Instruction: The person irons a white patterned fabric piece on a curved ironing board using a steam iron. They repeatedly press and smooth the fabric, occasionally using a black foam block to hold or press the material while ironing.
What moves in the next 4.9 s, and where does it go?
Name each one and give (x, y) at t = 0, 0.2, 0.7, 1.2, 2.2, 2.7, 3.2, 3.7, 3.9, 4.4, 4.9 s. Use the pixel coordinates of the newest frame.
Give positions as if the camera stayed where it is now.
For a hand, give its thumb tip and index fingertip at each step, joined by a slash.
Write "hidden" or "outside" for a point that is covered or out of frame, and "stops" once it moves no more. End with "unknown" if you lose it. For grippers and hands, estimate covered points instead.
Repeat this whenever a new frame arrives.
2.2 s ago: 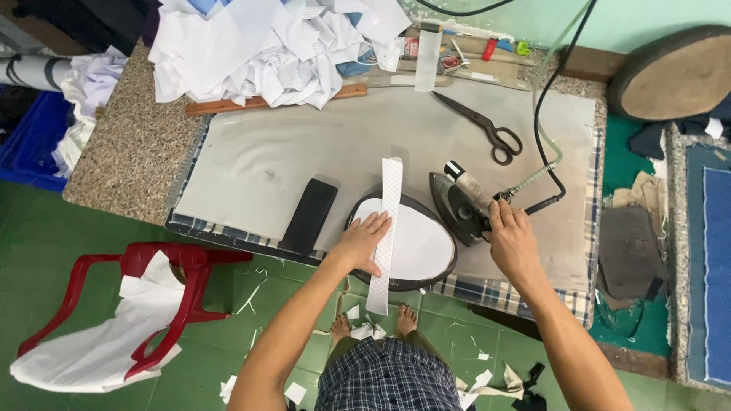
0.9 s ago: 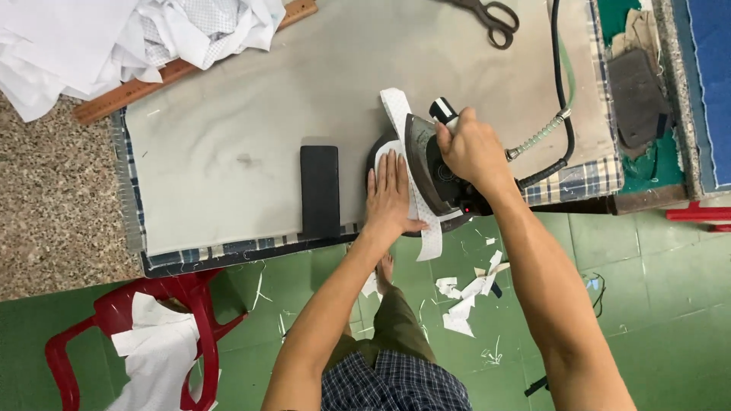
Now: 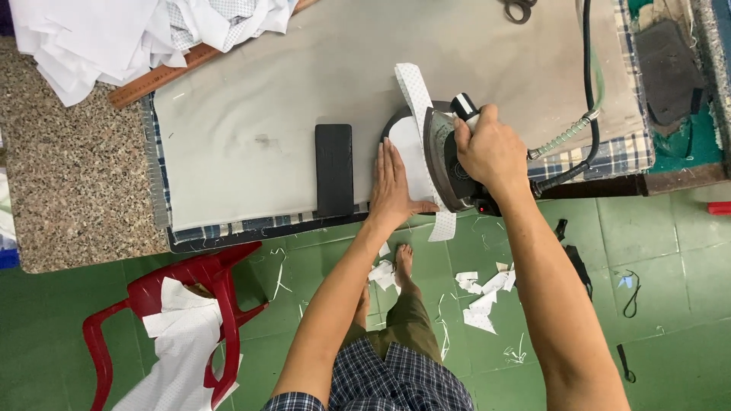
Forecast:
steam iron: (459, 160) (460, 161) (466, 177) (465, 183) (442, 127) (443, 132) (454, 173) (461, 191) (457, 182) (451, 156) (443, 133)
white patterned fabric strip: (426, 154) (426, 154) (426, 154) (429, 148) (419, 143) (419, 143) (424, 145) (429, 147) (426, 144) (422, 138) (417, 135)
left hand: (443, 213)/(393, 144) (443, 212)/(393, 145) (441, 169)/(415, 114) (427, 131)/(426, 98) (399, 119)/(380, 81) (405, 118)/(390, 81) (417, 125)/(413, 90) (419, 115)/(416, 90) (419, 114)/(416, 93) (415, 114)/(410, 83) (405, 118)/(390, 80)
right hand: (460, 126)/(483, 122) (463, 124)/(480, 110) (461, 143)/(487, 150) (464, 158)/(492, 167) (440, 95)/(468, 103) (439, 87)/(465, 96) (454, 139)/(480, 150) (458, 167)/(487, 179) (457, 157)/(486, 168) (449, 120)/(479, 132) (440, 92)/(470, 102)

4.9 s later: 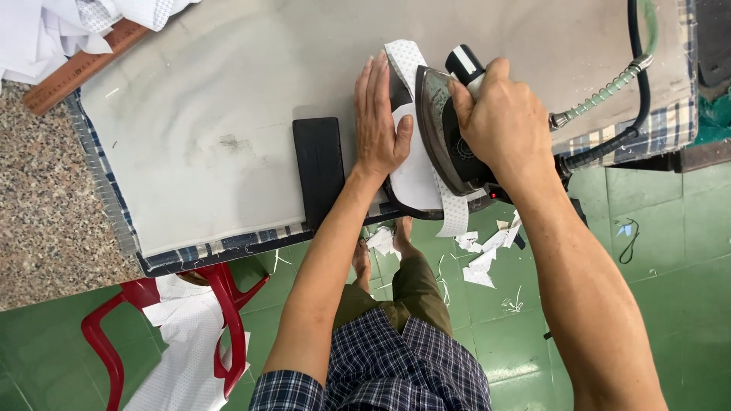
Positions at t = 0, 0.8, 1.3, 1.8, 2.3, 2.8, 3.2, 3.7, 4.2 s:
steam iron: (457, 132) (463, 158) (474, 197) (496, 222) (590, 86) (594, 76) stops
black foam block: (319, 169) (319, 169) (319, 169) (319, 169) (324, 171) (445, 149) (439, 128) (443, 168) (442, 154)
white patterned fabric strip: (425, 139) (428, 145) (436, 142) (437, 147) (433, 150) (433, 150) (427, 193) (388, 81) (396, 82)
left hand: (408, 117)/(387, 67) (412, 120)/(410, 73) (418, 118)/(413, 76) (420, 114)/(417, 72) (349, 168)/(300, 153) (467, 124)/(422, 87) (463, 104)/(431, 73) (467, 149)/(436, 119) (471, 134)/(437, 102)
right hand: (454, 82)/(493, 94) (459, 111)/(493, 118) (471, 169)/(506, 178) (495, 223)/(524, 214) (585, 49)/(608, 36) (538, 169)/(539, 154) (441, 223)/(445, 222) (437, 212)/(443, 217) (438, 223)/(447, 222)

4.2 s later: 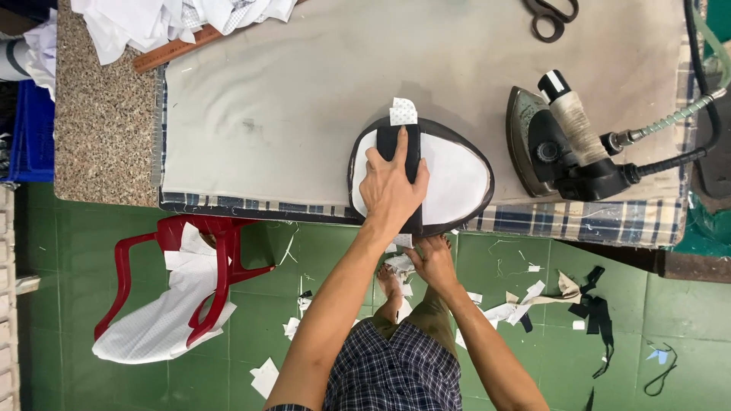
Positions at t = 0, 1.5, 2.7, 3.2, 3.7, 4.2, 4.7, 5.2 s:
steam iron: (557, 146) (557, 146) (548, 143) (554, 140) (423, 181) (429, 182) (421, 193) (419, 193)
black foam block: (399, 175) (292, 151) stops
white patterned fabric strip: (402, 116) (400, 179) (401, 157) (402, 186) (400, 196) (397, 211) (397, 220) (397, 220)
left hand: (423, 164)/(402, 130) (419, 265)/(411, 226) (433, 200)/(421, 159) (408, 219)/(413, 147) (398, 221)/(394, 142) (394, 222)/(385, 145) (312, 159)/(292, 121) (313, 159)/(291, 121)
right hand: (406, 248)/(416, 251) (438, 144)/(416, 146) (542, 184)/(568, 139) (534, 126)/(557, 103) (417, 144)/(452, 151) (424, 139)/(455, 156) (414, 153)/(449, 169) (417, 154)/(449, 169)

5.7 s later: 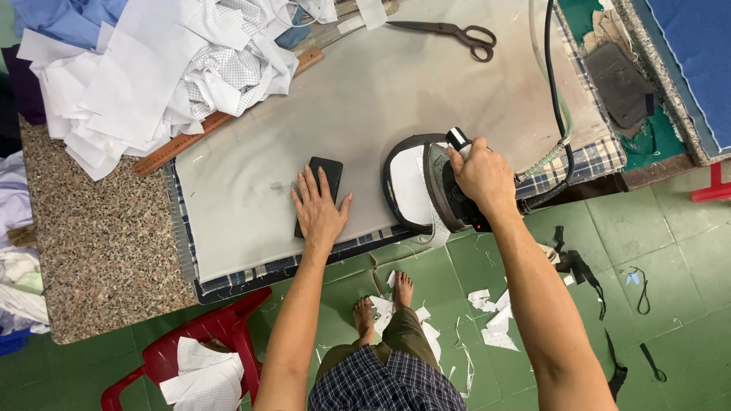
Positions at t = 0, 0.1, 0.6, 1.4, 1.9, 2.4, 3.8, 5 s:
steam iron: (455, 186) (456, 185) (458, 184) (448, 166) (490, 111) (500, 108) (605, 68) (647, 71)
black foam block: (319, 198) (319, 198) (319, 198) (319, 197) (355, 222) (440, 234) (424, 164) (427, 159)
left hand: (351, 194)/(321, 169) (351, 194)/(321, 169) (351, 194)/(321, 169) (348, 193)/(321, 168) (379, 210)/(353, 193) (461, 224)/(442, 205) (443, 142)/(434, 127) (456, 154)/(428, 134)
right hand: (451, 152)/(475, 158) (451, 152)/(475, 158) (449, 151)/(474, 157) (440, 168)/(465, 168) (427, 170)/(442, 155) (438, 165)/(447, 149) (534, 108)/(535, 84) (423, 249)/(430, 255)

